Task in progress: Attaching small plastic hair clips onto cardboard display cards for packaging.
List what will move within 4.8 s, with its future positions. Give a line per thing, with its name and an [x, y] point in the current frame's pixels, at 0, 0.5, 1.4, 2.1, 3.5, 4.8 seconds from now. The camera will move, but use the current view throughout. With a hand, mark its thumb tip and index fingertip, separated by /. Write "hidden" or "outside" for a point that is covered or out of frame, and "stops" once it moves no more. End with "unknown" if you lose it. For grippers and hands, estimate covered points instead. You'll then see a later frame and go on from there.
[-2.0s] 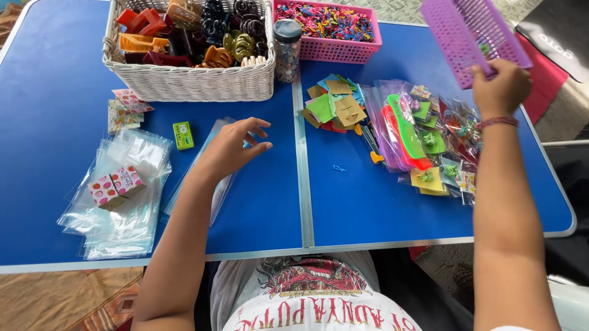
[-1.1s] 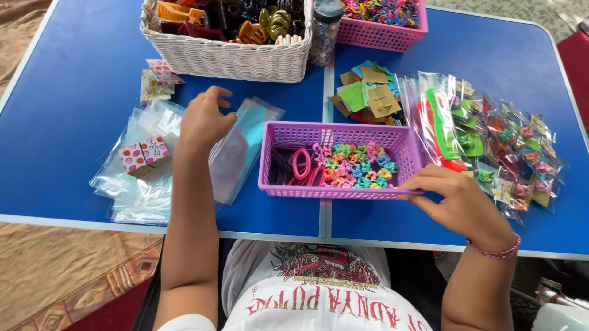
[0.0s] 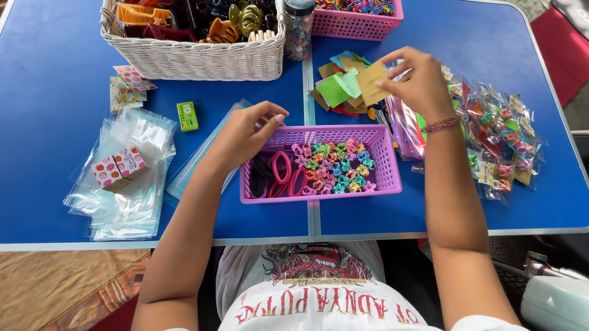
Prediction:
tan cardboard display card: [374, 84] [322, 130] [306, 108] [312, 116] [315, 115] [318, 107]
pink flower hair clip: hidden hidden hidden [344, 136] [329, 126] [332, 118]
left hand: [280, 119]/[285, 117] [318, 134]/[320, 106] [297, 113]/[300, 88] [302, 118]/[313, 114] [317, 136]/[322, 117] [309, 122]/[314, 105]
right hand: [382, 86]/[384, 61] [337, 138]/[344, 124] [367, 147]/[354, 144] [348, 137]/[341, 130] [335, 133]/[328, 115] [338, 124]/[341, 110]

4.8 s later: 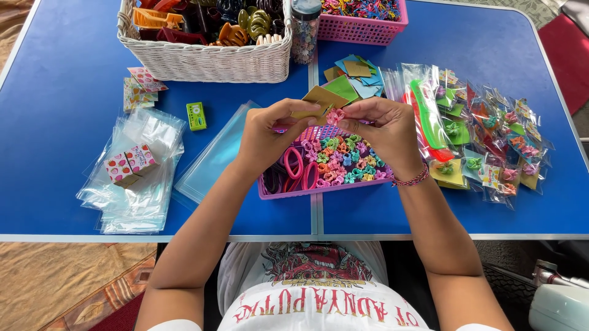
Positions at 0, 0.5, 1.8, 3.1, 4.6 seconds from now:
tan cardboard display card: [321, 105] [321, 107] [322, 106] [323, 120] [314, 112]
pink flower hair clip: [335, 117] [335, 115] [334, 116] [316, 142] [312, 133]
left hand: [312, 120]/[317, 104] [315, 123]/[323, 115] [310, 119]/[316, 109] [315, 116]/[322, 123] [311, 110]/[311, 104]
right hand: [341, 123]/[343, 109] [340, 123]/[343, 108] [339, 125]/[345, 113] [331, 133]/[330, 118] [341, 142]/[338, 136]

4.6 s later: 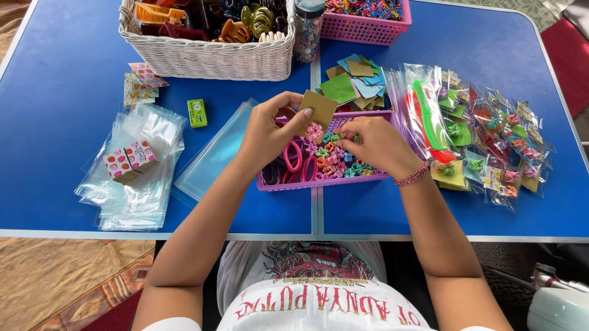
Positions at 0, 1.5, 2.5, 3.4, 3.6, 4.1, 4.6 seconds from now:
green flower hair clip: [337, 138] [339, 118] hidden hidden hidden hidden hidden
lilac flower hair clip: hidden hidden hidden hidden hidden [333, 145] [340, 127]
left hand: [313, 110]/[314, 104] [314, 117]/[320, 95] [306, 113]/[310, 92] stops
right hand: [343, 143]/[340, 137] [338, 127]/[341, 109] [343, 152]/[340, 150] [342, 148]/[339, 144] [342, 151]/[340, 145] [338, 151]/[334, 141] [341, 142]/[345, 128]

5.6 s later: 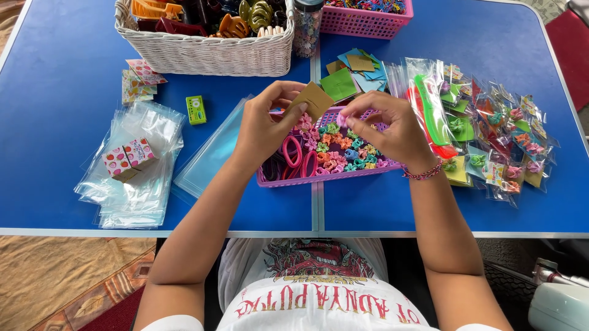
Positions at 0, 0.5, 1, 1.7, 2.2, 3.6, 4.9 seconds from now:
tan cardboard display card: [310, 103] [307, 101] [311, 104] [310, 105] [311, 108] [319, 112] [318, 113]
pink flower hair clip: [305, 122] [301, 120] [304, 123] [301, 121] [304, 127] [312, 131] [314, 134]
lilac flower hair clip: [342, 120] [320, 137] hidden hidden hidden hidden hidden
pink flower hair clip: hidden hidden [326, 140] [335, 116] [331, 112] [331, 115] [330, 119]
left hand: [304, 105]/[305, 86] [301, 106]/[302, 86] [305, 106]/[305, 87] [304, 104]/[304, 85] [309, 110]/[310, 90] [319, 119]/[321, 101] [317, 121]/[323, 101]
right hand: [347, 122]/[343, 114] [330, 138]/[318, 137] [327, 137]/[326, 134] [340, 116]/[333, 109] [337, 118]/[335, 105] [334, 123]/[336, 114] [335, 123]/[336, 114]

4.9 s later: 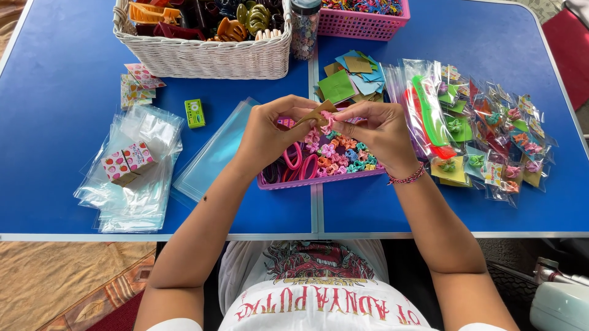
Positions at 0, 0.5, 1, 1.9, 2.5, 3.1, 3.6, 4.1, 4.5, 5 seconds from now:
tan cardboard display card: [316, 115] [313, 115] [315, 120] [329, 104] [329, 103] [320, 101] [248, 85] [219, 99] [217, 106] [218, 105]
pink flower hair clip: [311, 136] [309, 136] [305, 132] [315, 109] [314, 105] [307, 102] [239, 84] [213, 99] [208, 109] [208, 107]
pink flower hair clip: [328, 120] [326, 122] [323, 121] [338, 105] [335, 108] [328, 106] [258, 85] [228, 101] [223, 104] [223, 103]
left hand: [314, 123]/[320, 103] [315, 122]/[322, 107] [312, 111]/[320, 107] [313, 112]/[312, 99] [307, 102]/[305, 88] [308, 110]/[302, 94] [242, 84]/[232, 72] [211, 94]/[199, 86] [195, 90]/[189, 85] [212, 106]/[203, 86]
right hand: [333, 125]/[333, 116] [335, 122]/[334, 113] [329, 123]/[331, 112] [346, 108]/[347, 98] [344, 111]/[343, 103] [341, 110]/[338, 102] [364, 92]/[363, 88] [395, 74]/[398, 70] [372, 78]/[368, 71] [355, 72]/[354, 57]

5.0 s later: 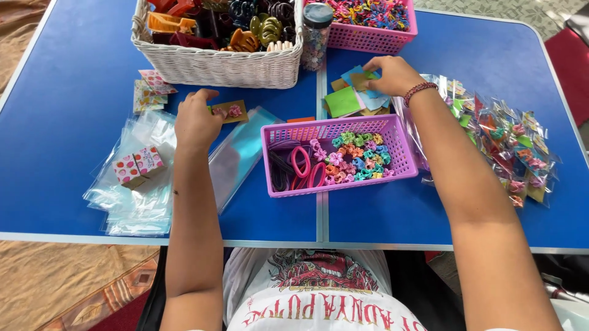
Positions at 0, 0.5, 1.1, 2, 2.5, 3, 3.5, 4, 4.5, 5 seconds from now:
tan cardboard display card: [229, 112] [231, 114] [233, 114] [437, 205] [422, 195] [417, 196] stops
pink flower hair clip: [220, 113] [221, 115] [225, 117] [428, 210] [414, 196] [409, 197] stops
pink flower hair clip: [235, 110] [236, 112] [240, 114] [443, 203] [428, 194] [423, 194] stops
tan cardboard display card: [363, 81] [363, 81] [363, 81] [363, 81] [363, 81] [363, 81] [364, 83] [368, 72] [350, 115] [323, 132]
blue display card: hidden hidden hidden [361, 76] [361, 76] [361, 76] [361, 76] [343, 64] [360, 64] [360, 64]
left hand: [224, 113]/[216, 93] [229, 124]/[221, 101] [226, 109]/[229, 105] [315, 143]/[325, 140] [290, 126]/[289, 105] [279, 138]/[295, 123] [274, 136]/[292, 125] [288, 120]/[292, 109] [332, 145]/[326, 109] [321, 141]/[321, 115]
right hand: [363, 84]/[363, 70] [362, 88]/[368, 72] [423, 72]/[424, 65] [450, 207]/[449, 194] [436, 204]/[446, 200] [396, 84]/[394, 87] [361, 88]/[368, 77] [366, 70]/[377, 66] [349, 109]/[358, 98] [349, 156]/[342, 153]

